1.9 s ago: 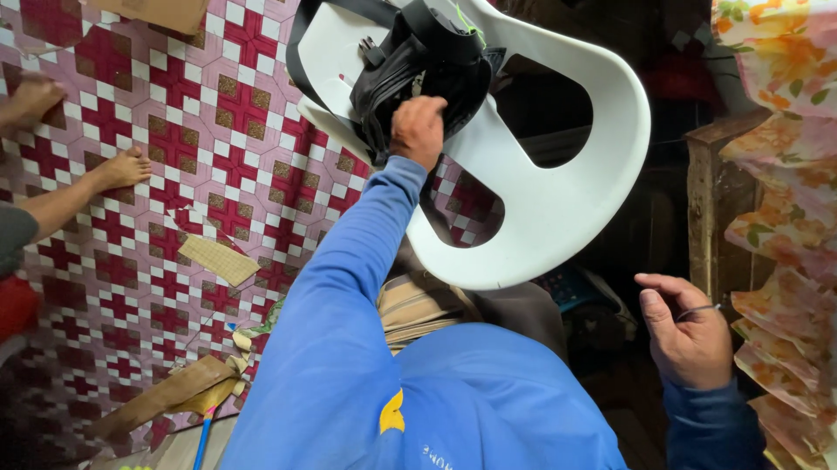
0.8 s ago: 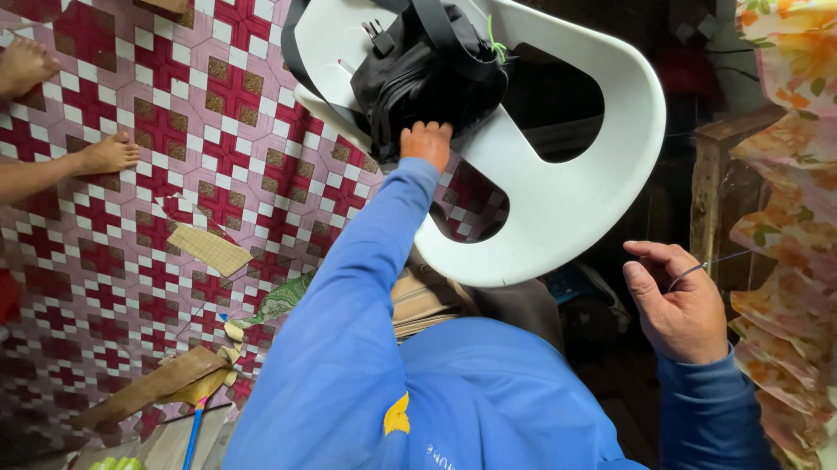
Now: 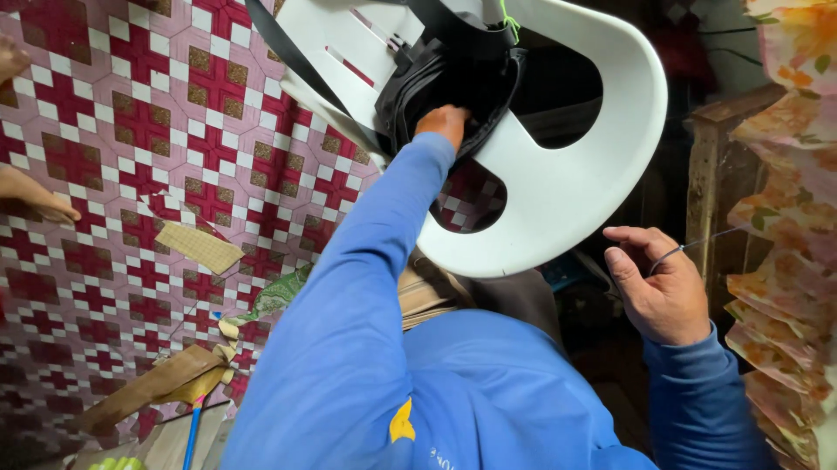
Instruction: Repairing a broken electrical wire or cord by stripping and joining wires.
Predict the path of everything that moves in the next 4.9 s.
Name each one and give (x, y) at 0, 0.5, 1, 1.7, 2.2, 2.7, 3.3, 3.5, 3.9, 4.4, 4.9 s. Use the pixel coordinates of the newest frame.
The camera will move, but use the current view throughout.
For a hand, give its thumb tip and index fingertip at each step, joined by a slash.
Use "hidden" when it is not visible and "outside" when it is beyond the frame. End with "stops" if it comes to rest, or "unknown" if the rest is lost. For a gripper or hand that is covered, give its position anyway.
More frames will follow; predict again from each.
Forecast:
black bag with strap: (449, 84) (444, 73) (445, 67) outside stops
orange wire stripper: hidden hidden hidden (503, 128) outside outside outside (812, 461) outside outside outside
thin black cable: (666, 256) (671, 264) (668, 276) (735, 414) outside outside outside (785, 458) outside outside outside
left hand: (460, 117)/(466, 117) (442, 117)/(442, 121) (446, 96)/(441, 97) (498, 150)/(510, 142) outside/(729, 465) outside outside outside outside outside outside
right hand: (610, 254)/(608, 236) (614, 261)/(612, 243) (613, 272)/(612, 254) (622, 308)/(626, 287) outside outside outside (717, 469)/(727, 447) outside outside outside

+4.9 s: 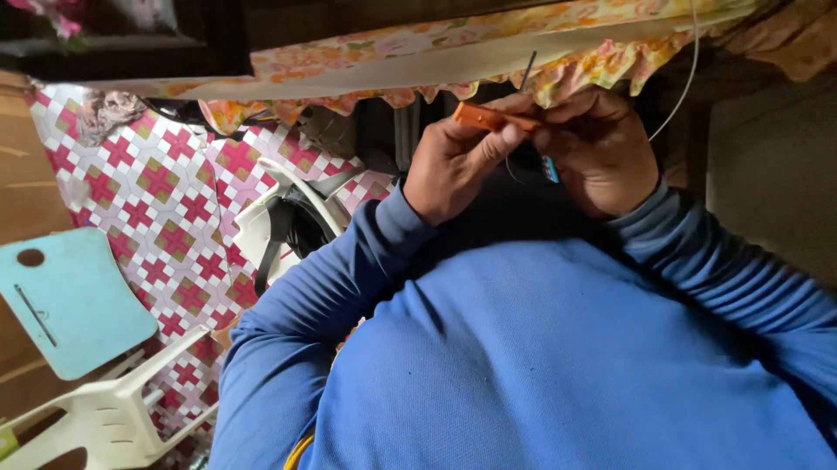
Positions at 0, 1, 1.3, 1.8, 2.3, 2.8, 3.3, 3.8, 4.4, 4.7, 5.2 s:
orange wire stripper: (498, 121) (521, 141) (495, 138) (482, 129) (490, 127) (502, 150) (453, 111) (497, 78) (502, 74) (494, 65) (498, 67)
thin black cable: (523, 85) (571, 76) (567, 75) (562, 91) (574, 79) (739, 76) (576, 110) (614, 121) (569, 152) (566, 157) (556, 156)
left hand: (512, 131)/(533, 105) (507, 164)/(515, 142) (486, 151)/(481, 98) (455, 120)/(459, 81) (474, 138)/(471, 109) (505, 168)/(516, 156) (437, 121)/(461, 84) (485, 100)/(508, 65) (490, 98)/(513, 62) (481, 86)/(504, 50) (482, 90)/(507, 52)
right hand: (546, 138)/(557, 121) (553, 129)/(536, 102) (527, 143)/(531, 133) (521, 163)/(517, 141) (517, 145)/(523, 115) (510, 130)/(494, 105) (574, 143)/(549, 104) (606, 146)/(599, 128) (573, 182)/(571, 168) (569, 183)/(566, 169) (562, 180)/(562, 173)

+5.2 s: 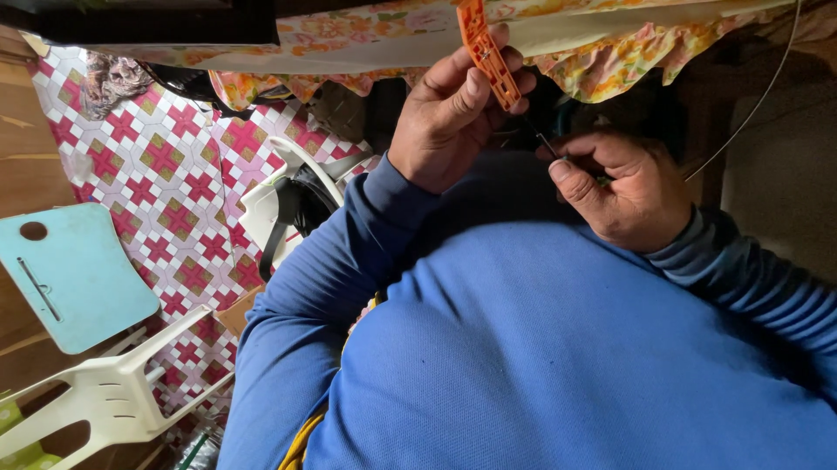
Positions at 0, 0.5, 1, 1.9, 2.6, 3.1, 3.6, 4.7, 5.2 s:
orange wire stripper: (488, 56) (487, 59) (494, 63) (509, 86) (518, 102) (517, 106) (520, 107) (529, 121) (520, 121)
left hand: (472, 79)/(498, 42) (473, 79)/(498, 45) (479, 84)/(503, 48) (494, 107)/(523, 68) (505, 120)/(529, 86) (508, 125)/(531, 93) (508, 123)/(534, 92) (515, 118)/(536, 103) (531, 131)/(534, 111)
right hand: (555, 172)/(555, 165) (554, 170)/(550, 159) (555, 168)/(552, 163) (550, 164)/(542, 158) (549, 154)/(540, 143) (550, 152)/(531, 141) (553, 155)/(533, 141) (548, 143)/(548, 150) (544, 150)/(541, 154)

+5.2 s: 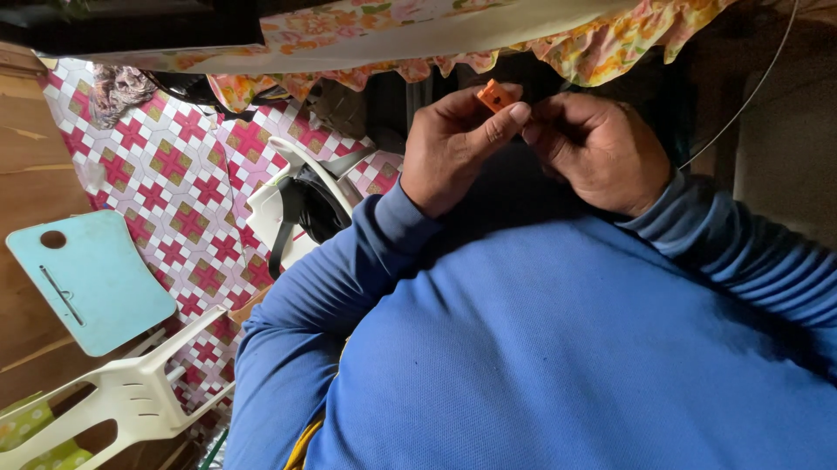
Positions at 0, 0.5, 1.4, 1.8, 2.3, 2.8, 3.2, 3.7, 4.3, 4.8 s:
orange wire stripper: (504, 104) (496, 104) (493, 103) (464, 86) (355, 82) (419, 126) (394, 116) (351, 96) (486, 137) (480, 161)
thin black cable: (531, 125) (533, 132) (531, 130) (530, 132) (538, 138) (514, 145) (510, 149) (517, 135) (507, 104) (511, 121)
left hand: (514, 114)/(517, 93) (502, 102)/(504, 84) (501, 99)/(502, 83) (472, 83)/(475, 72) (347, 63)/(371, 63) (482, 134)/(464, 123) (450, 114)/(414, 117) (303, 61)/(355, 69) (475, 157)/(497, 128) (474, 177)/(502, 136)
right hand: (529, 133)/(527, 137) (538, 153)/(534, 137) (537, 154)/(535, 136) (545, 163)/(541, 148) (551, 167)/(549, 150) (527, 175)/(525, 154) (523, 176)/(520, 161) (527, 164)/(530, 151) (487, 149)/(488, 115) (488, 180)/(486, 116)

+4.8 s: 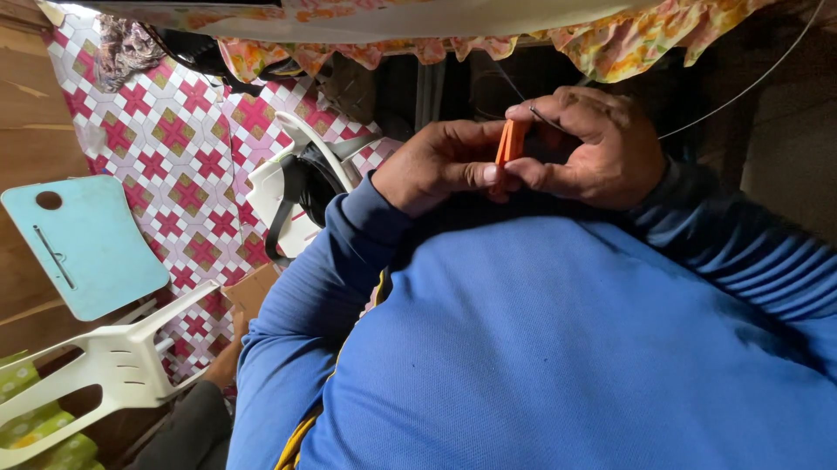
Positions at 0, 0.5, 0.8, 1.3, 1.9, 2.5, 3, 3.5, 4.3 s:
orange wire stripper: (506, 157) (511, 133) (508, 133) (506, 134) (572, 355) (480, 98) (472, 81) (483, 85) (479, 83)
thin black cable: (544, 119) (621, 82) (590, 111) (576, 121) (670, 86) (758, 115) (540, 159) stops
left hand: (499, 173)/(530, 133) (491, 162)/(517, 140) (489, 162)/(508, 110) (489, 161)/(507, 103) (506, 397)/(546, 323) (481, 135)/(492, 81) (473, 120)/(457, 34) (485, 128)/(453, 45) (485, 127)/(449, 48)
right hand: (513, 177)/(518, 111) (560, 109)/(572, 103) (542, 147)/(542, 138) (539, 125)/(532, 121) (637, 103)/(624, 94) (584, 152)/(554, 144) (549, 177)/(529, 179) (541, 174)/(523, 183) (547, 181)/(527, 190)

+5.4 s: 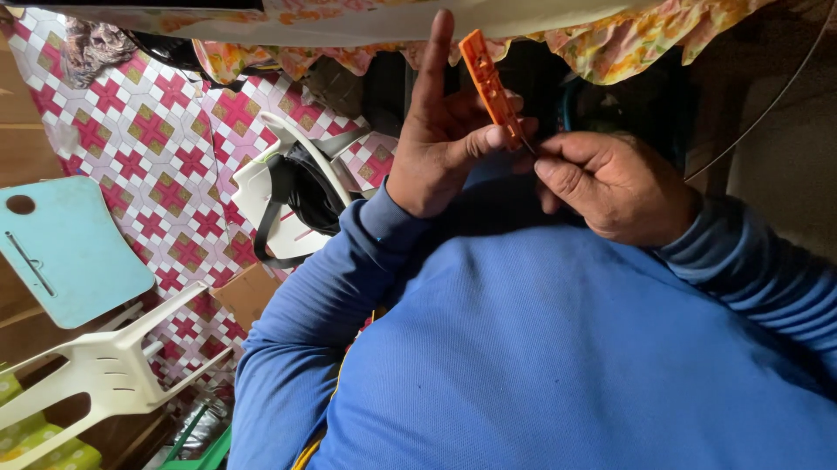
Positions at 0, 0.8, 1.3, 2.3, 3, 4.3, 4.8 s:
orange wire stripper: (492, 90) (493, 108) (495, 109) (498, 127) (479, 123) (429, 110) (344, 74)
left hand: (502, 136)/(441, 19) (502, 152)/(462, 43) (506, 153)/(449, 61) (493, 124)/(503, 90) (486, 125)/(489, 98) (488, 128)/(452, 76) (399, 71)/(366, 48)

